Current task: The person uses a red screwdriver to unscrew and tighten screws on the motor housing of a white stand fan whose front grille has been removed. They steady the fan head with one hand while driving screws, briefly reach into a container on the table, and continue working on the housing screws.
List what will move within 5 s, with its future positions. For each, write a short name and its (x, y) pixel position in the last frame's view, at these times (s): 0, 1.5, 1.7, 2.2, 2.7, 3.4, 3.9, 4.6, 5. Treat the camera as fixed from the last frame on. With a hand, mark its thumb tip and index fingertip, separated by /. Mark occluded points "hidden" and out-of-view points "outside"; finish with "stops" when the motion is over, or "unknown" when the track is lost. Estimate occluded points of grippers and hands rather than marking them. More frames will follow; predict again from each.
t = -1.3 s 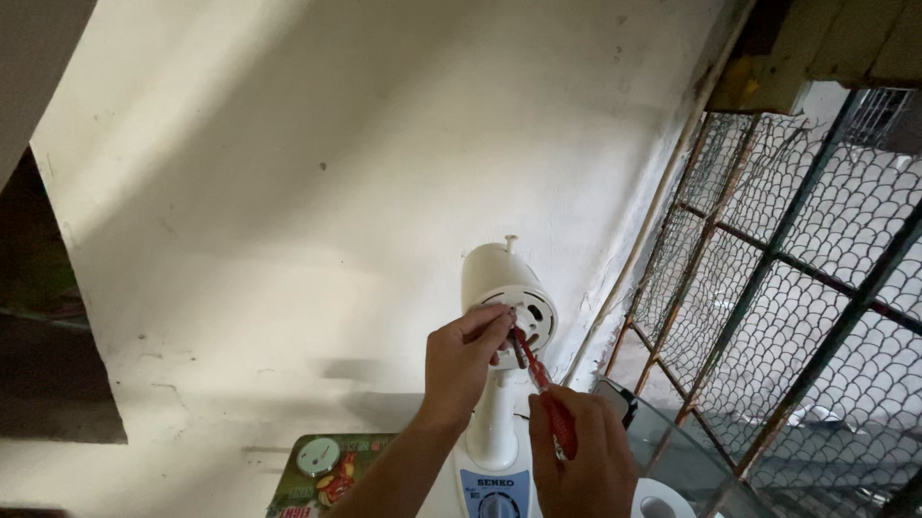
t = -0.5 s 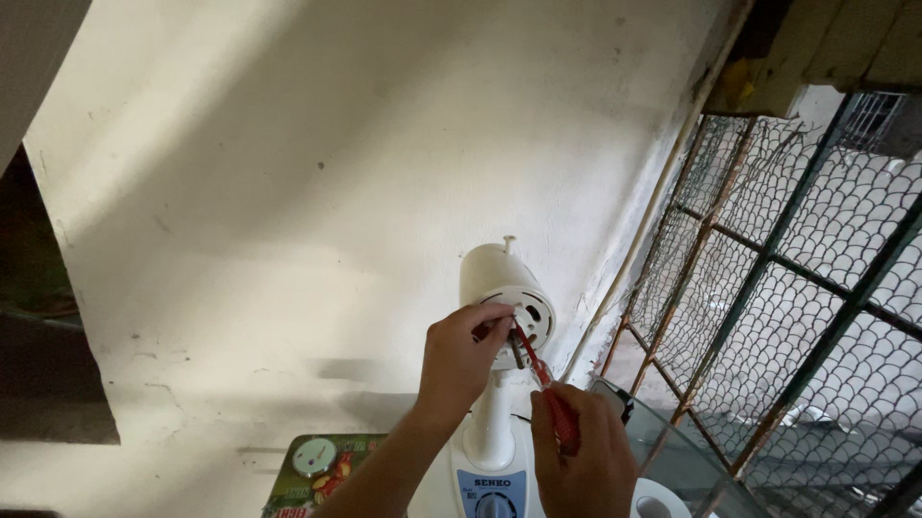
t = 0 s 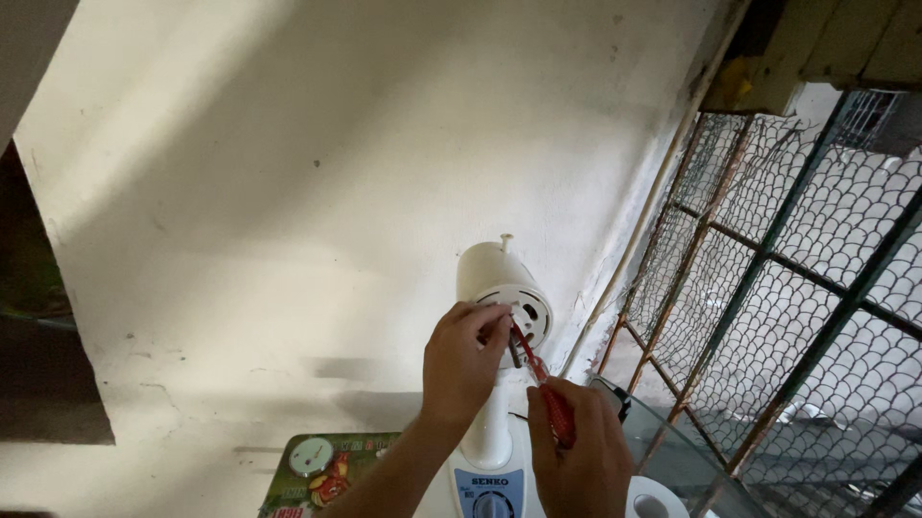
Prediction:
left hand: (506, 321)/(506, 312) (507, 328)/(508, 315) (509, 329)/(507, 317) (502, 320)/(491, 297) (509, 314)/(502, 280) stops
right hand: (534, 396)/(554, 386) (532, 398)/(552, 387) (528, 402)/(548, 388) (528, 396)/(549, 386) (533, 397)/(552, 386) (536, 387)/(554, 378) (531, 390)/(551, 377) (534, 390)/(542, 373) (532, 390)/(550, 366)

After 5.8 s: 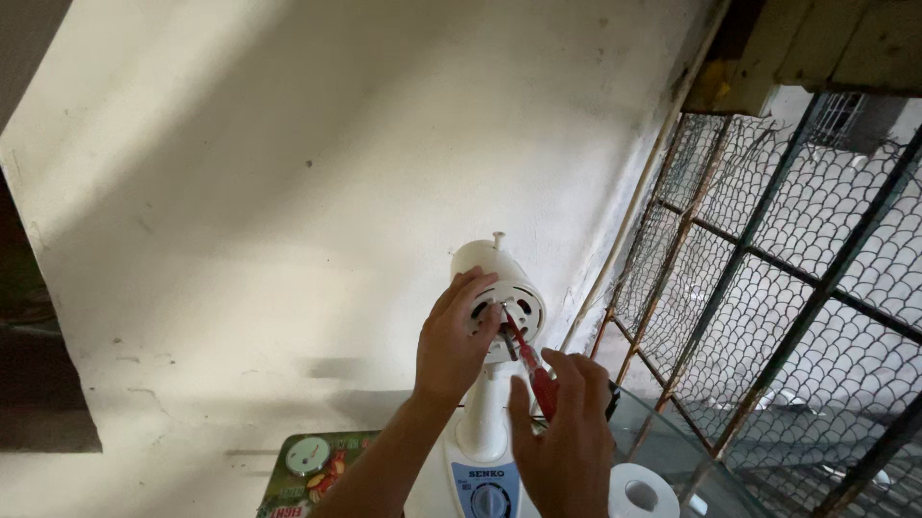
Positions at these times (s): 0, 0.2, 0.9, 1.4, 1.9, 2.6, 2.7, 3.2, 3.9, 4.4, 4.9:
red screwdriver: (533, 366) (537, 363) (528, 363) (524, 360) (521, 351) (518, 351) (519, 357) stops
right hand: (523, 388)/(552, 360) (536, 379)/(561, 358) (524, 384)/(534, 371) (516, 388)/(538, 364) (520, 384)/(529, 361) (510, 397)/(524, 364) (512, 387)/(520, 362) (516, 384)/(529, 369) (516, 386)/(531, 360) (511, 390)/(550, 360) (514, 386)/(531, 366)

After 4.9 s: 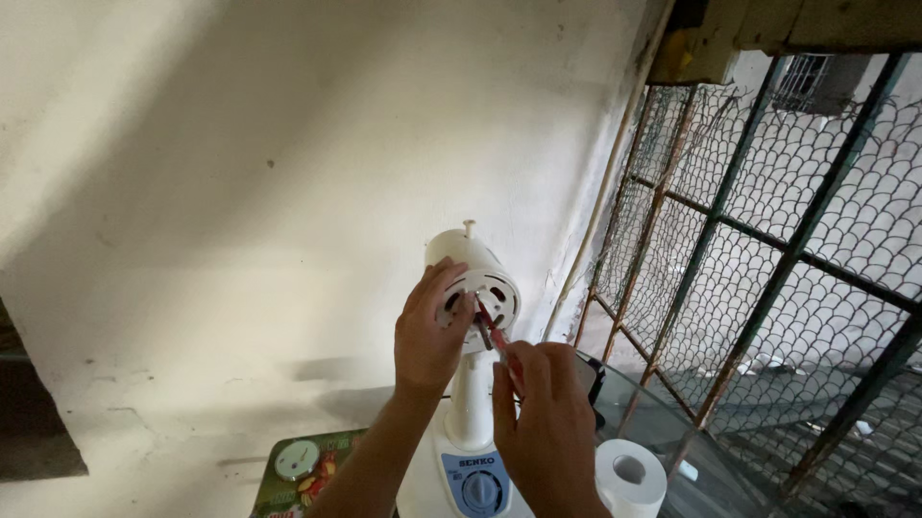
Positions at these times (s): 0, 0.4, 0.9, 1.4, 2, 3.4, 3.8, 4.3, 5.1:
red screwdriver: (503, 348) (505, 349) (506, 350) (500, 356) (555, 362) outside outside outside outside
left hand: (471, 295)/(463, 268) (470, 294)/(460, 264) (471, 296)/(461, 267) (471, 295)/(461, 267) (479, 301)/(467, 255) outside outside outside (530, 482)/(549, 479)
right hand: (498, 373)/(513, 351) (495, 381)/(513, 343) (501, 372)/(531, 333) (487, 375)/(511, 337) (566, 375)/(560, 348) outside outside outside outside

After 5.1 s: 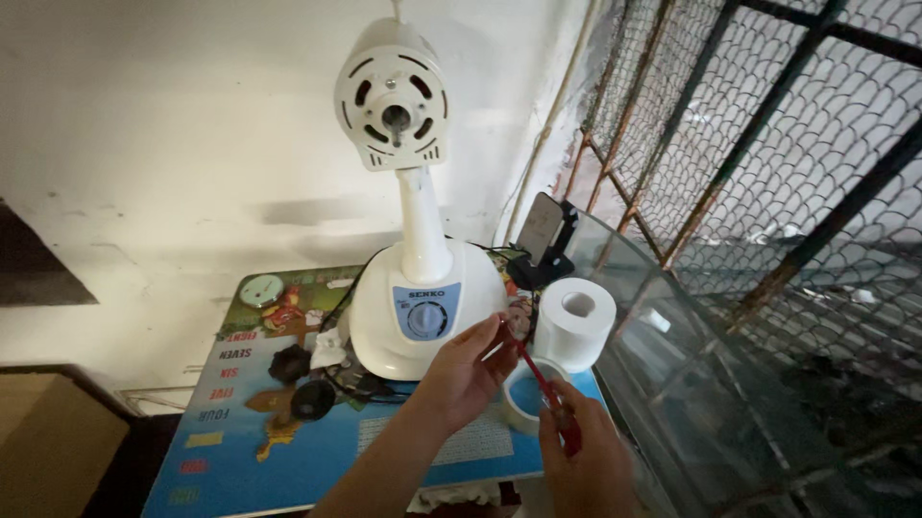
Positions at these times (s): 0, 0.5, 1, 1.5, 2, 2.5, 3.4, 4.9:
red screwdriver: (547, 391) (506, 374) (458, 310) (442, 246) (450, 239) (445, 233) (442, 221) (440, 218)
small metal screw: (504, 321) (455, 309) (398, 236) (412, 188) (427, 179) (429, 166) (430, 159) (425, 155)
left hand: (488, 319)/(507, 319) (439, 312)/(454, 308) (383, 237)/(399, 237) (392, 195)/(415, 193) (408, 179)/(429, 183) (411, 166)/(428, 164) (419, 168)/(431, 150) (418, 182)/(420, 155)
right hand: (546, 414)/(559, 380) (516, 401)/(514, 363) (469, 327)/(473, 303) (451, 287)/(454, 254) (454, 279)/(462, 249) (443, 275)/(458, 249) (439, 257)/(452, 230) (437, 258)/(446, 232)

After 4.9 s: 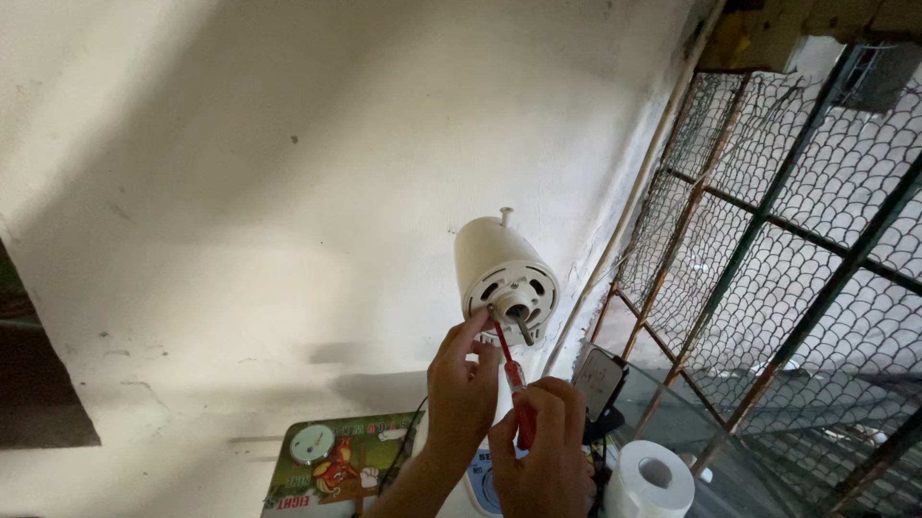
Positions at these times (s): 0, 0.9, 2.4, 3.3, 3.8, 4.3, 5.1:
left hand: (489, 340)/(486, 312) (494, 350)/(489, 314) (494, 324)/(488, 312) stops
right hand: (511, 419)/(523, 394) (512, 416)/(530, 391) (512, 401)/(522, 381) (511, 403)/(530, 378) (516, 390)/(530, 378) (521, 389)/(531, 373) (508, 399)/(512, 369)

